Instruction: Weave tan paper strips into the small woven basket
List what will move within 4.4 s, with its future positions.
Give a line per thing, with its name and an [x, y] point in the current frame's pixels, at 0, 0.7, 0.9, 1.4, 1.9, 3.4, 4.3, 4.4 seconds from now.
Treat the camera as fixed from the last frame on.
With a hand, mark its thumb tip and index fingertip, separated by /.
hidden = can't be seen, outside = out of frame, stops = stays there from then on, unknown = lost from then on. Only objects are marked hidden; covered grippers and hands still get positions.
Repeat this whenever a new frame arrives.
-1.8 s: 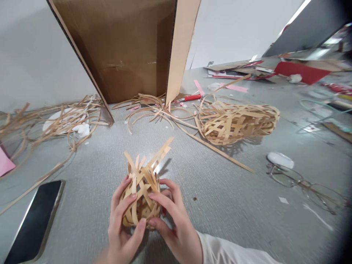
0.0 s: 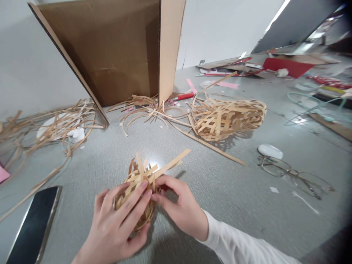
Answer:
small round woven basket: [137, 197] [135, 200] [135, 199] [136, 203] [139, 193] [140, 195] [140, 189] [140, 189]
left hand: [140, 212]/[149, 193] [141, 208]/[145, 191] [142, 208]/[144, 194] [143, 217]/[142, 212] [137, 207]/[133, 191] [132, 210]/[126, 191] [137, 212]/[119, 189] [136, 210]/[121, 189]
right hand: [152, 193]/[151, 193] [149, 193]/[144, 199] [152, 193]/[147, 201] [150, 193]/[147, 177] [154, 187]/[156, 171] [158, 182]/[151, 177] [155, 212]/[155, 170] [155, 212]/[154, 170]

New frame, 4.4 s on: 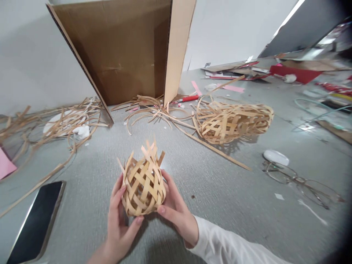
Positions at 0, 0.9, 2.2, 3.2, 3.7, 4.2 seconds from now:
left hand: [138, 209]/[126, 187] [139, 217]/[117, 185] [146, 210]/[131, 180] [148, 213]/[127, 172] [147, 206]/[130, 170] [148, 206]/[133, 171]
right hand: [160, 211]/[158, 170] [160, 202]/[153, 171] [160, 204]/[158, 171] [189, 184]/[185, 199] unknown

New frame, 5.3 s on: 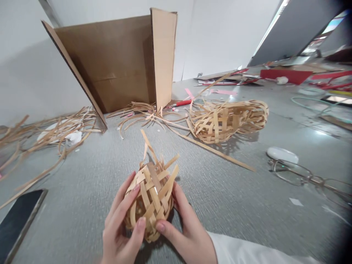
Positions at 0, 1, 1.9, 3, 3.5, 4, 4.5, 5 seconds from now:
small round woven basket: [150, 199] [149, 205] [147, 204] [149, 200] [151, 216] [142, 217] [142, 212] [146, 201]
left hand: [140, 213]/[138, 188] [137, 214]/[137, 192] [142, 221]/[131, 206] [139, 220]/[136, 201] [108, 206]/[107, 202] [120, 184]/[129, 180] [118, 181]/[122, 174] [140, 213]/[130, 201]
right hand: [155, 223]/[164, 176] [148, 235]/[155, 184] [149, 231]/[160, 181] [152, 228]/[161, 182] [169, 224]/[160, 176] [160, 226]/[154, 184] [157, 229]/[155, 182] [156, 225]/[159, 183]

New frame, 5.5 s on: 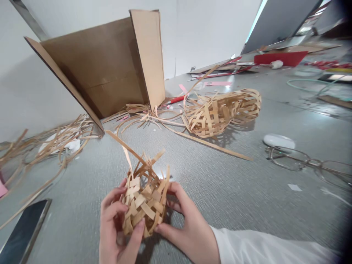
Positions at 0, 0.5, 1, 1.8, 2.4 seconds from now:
small round woven basket: [145, 203] [146, 204] [146, 208] [147, 204] [150, 216]
left hand: [137, 213]/[129, 210] [125, 210]/[125, 205] [143, 220]/[131, 209] [142, 225]/[132, 204] [142, 233]/[141, 217]
right hand: [156, 226]/[154, 192] [149, 235]/[159, 179] [145, 240]/[156, 184] [148, 231]/[158, 180] [166, 199]/[165, 184]

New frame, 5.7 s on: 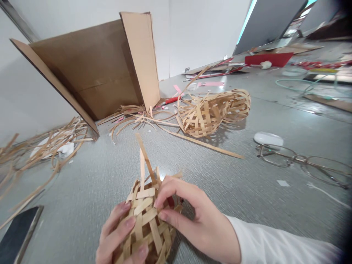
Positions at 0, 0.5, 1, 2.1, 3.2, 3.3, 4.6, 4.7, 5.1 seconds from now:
small round woven basket: [146, 222] [145, 222] hidden [136, 207] [143, 201] [143, 198] [144, 188] [142, 183] [131, 176]
right hand: [159, 208]/[157, 214] [156, 211]/[150, 200] [170, 196]/[162, 182] [143, 242]/[155, 177] [147, 245]/[156, 179] [147, 240]/[157, 176] [149, 215]/[155, 168] [151, 211]/[157, 167] [155, 203]/[159, 166]

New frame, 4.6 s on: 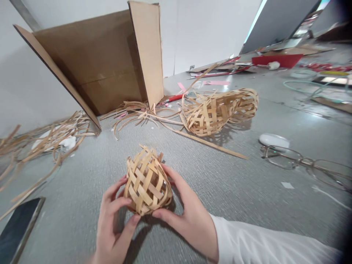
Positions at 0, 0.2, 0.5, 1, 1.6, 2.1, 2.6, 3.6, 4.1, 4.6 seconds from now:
small round woven basket: [147, 184] [145, 179] [133, 172] [140, 184] [142, 187] [146, 210] [142, 203] [151, 210] [155, 200] [153, 202]
left hand: [133, 210]/[133, 202] [130, 202]/[128, 197] [115, 189]/[122, 182] [120, 206]/[123, 196] [124, 197]/[127, 203] [120, 191]/[119, 203] [124, 187]/[124, 196] [120, 220]/[124, 201] [147, 192]/[144, 181] [142, 193]/[147, 185]
right hand: [152, 210]/[159, 165] [153, 207]/[161, 164] [158, 199]/[162, 162] [167, 185]/[159, 161] [171, 185]/[158, 168] [174, 175]/[167, 178] [178, 174]/[168, 175] [167, 199]/[152, 185] [169, 191]/[155, 177] [162, 199]/[156, 179]

